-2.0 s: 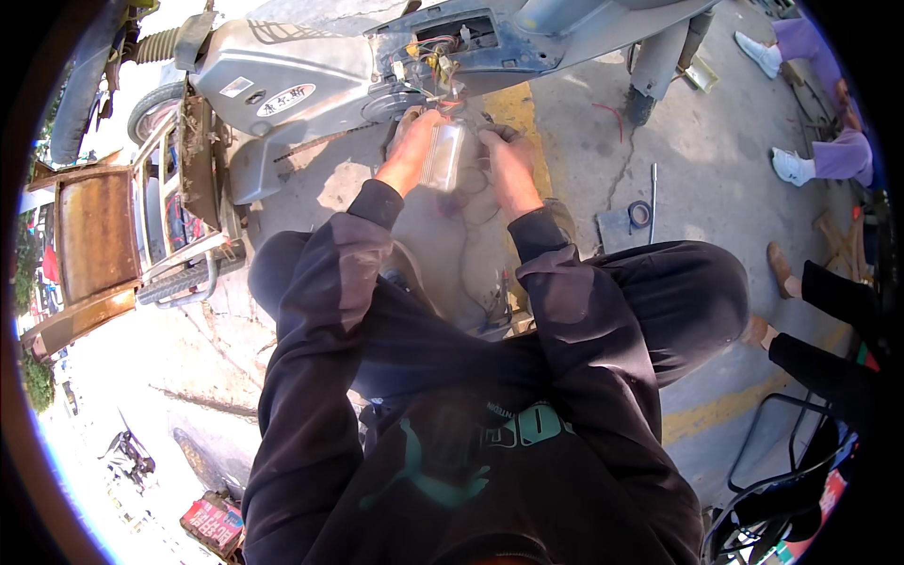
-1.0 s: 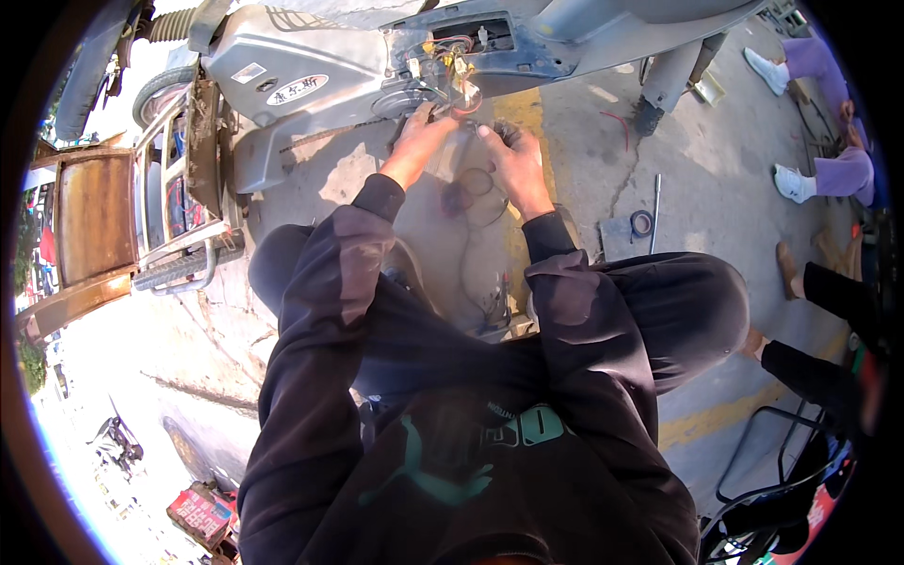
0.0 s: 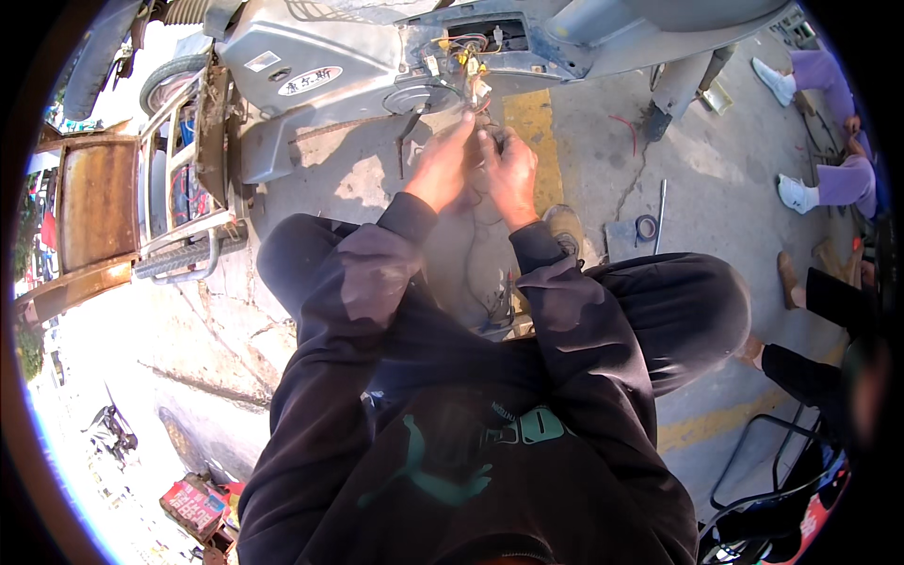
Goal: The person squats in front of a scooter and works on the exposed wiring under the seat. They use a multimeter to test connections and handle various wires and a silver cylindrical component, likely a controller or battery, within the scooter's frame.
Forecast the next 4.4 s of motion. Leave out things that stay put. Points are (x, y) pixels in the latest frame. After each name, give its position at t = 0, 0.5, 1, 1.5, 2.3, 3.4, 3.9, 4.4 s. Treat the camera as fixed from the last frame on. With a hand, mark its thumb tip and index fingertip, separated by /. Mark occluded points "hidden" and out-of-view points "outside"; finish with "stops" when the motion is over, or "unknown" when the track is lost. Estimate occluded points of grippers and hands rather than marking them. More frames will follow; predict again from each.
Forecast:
thin black lead wire with connector: (487, 129) (484, 124) (487, 121) (489, 122) (486, 113) (495, 110) (499, 134) (515, 134)
left hand: (471, 118)/(486, 122) (469, 113)/(483, 108) (473, 115)/(486, 113) (477, 109)/(489, 105) (473, 104)/(485, 101) (464, 86)/(484, 94) (429, 104)/(437, 115) (435, 106)/(446, 119)
right hand: (483, 135)/(491, 133) (481, 127)/(484, 130) (485, 124)/(491, 135) (482, 123)/(486, 135) (478, 116)/(482, 125) (496, 117)/(490, 127) (537, 127)/(521, 129) (539, 129)/(529, 132)

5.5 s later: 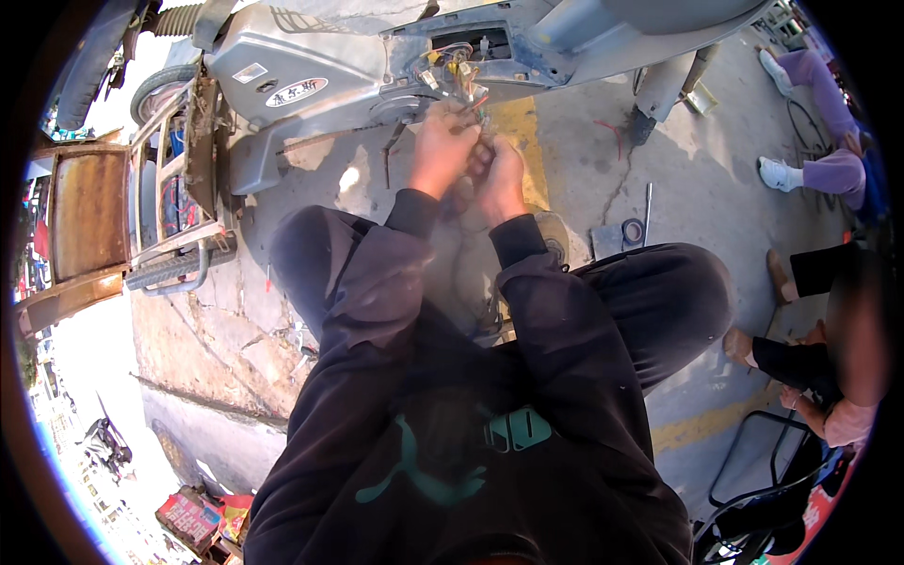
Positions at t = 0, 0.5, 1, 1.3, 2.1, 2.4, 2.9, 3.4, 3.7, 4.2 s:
thin black lead wire with connector: (484, 138) (493, 126) (482, 123) (478, 117) (493, 121) (485, 128) (487, 115) (470, 110) stops
left hand: (473, 127)/(460, 107) (467, 119)/(451, 99) (464, 119)/(450, 105) (460, 119)/(450, 111) (468, 121)/(458, 108) (463, 123)/(455, 109) (467, 113)/(468, 103) stops
right hand: (488, 131)/(486, 138) (492, 114)/(488, 125) (484, 124)/(493, 129) (480, 120)/(483, 117) (481, 123)/(488, 129) (487, 126)/(493, 132) (493, 104)/(490, 115) (476, 107)/(475, 119) (478, 112)/(469, 121) (480, 113)/(472, 124)

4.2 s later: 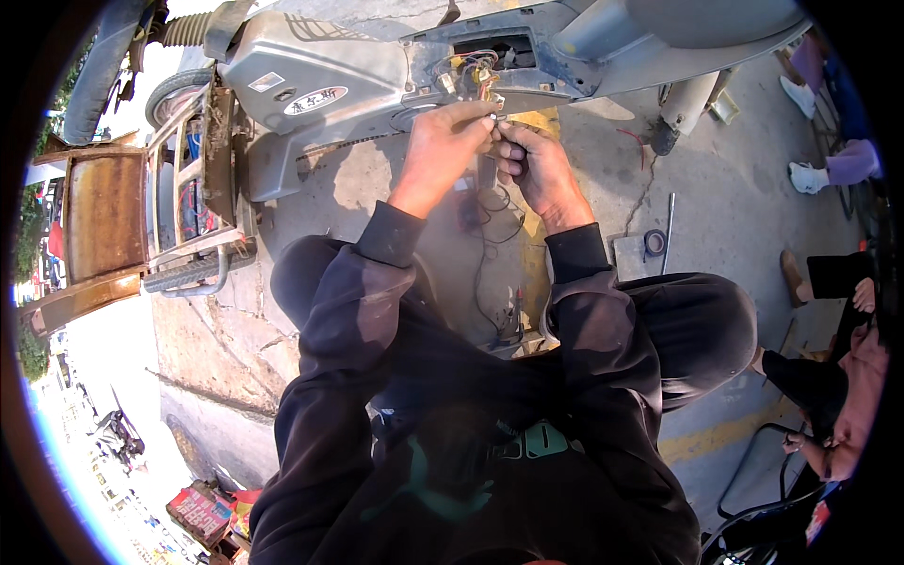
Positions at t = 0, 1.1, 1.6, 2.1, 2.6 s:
left hand: (489, 120)/(494, 111) (492, 125)/(491, 119) (495, 124)/(498, 125) (495, 128)/(497, 123) (469, 107)/(480, 105)
right hand: (506, 127)/(498, 137) (499, 135)/(503, 143) (511, 130)/(508, 129) (508, 133)/(505, 132) (524, 129)/(519, 114)

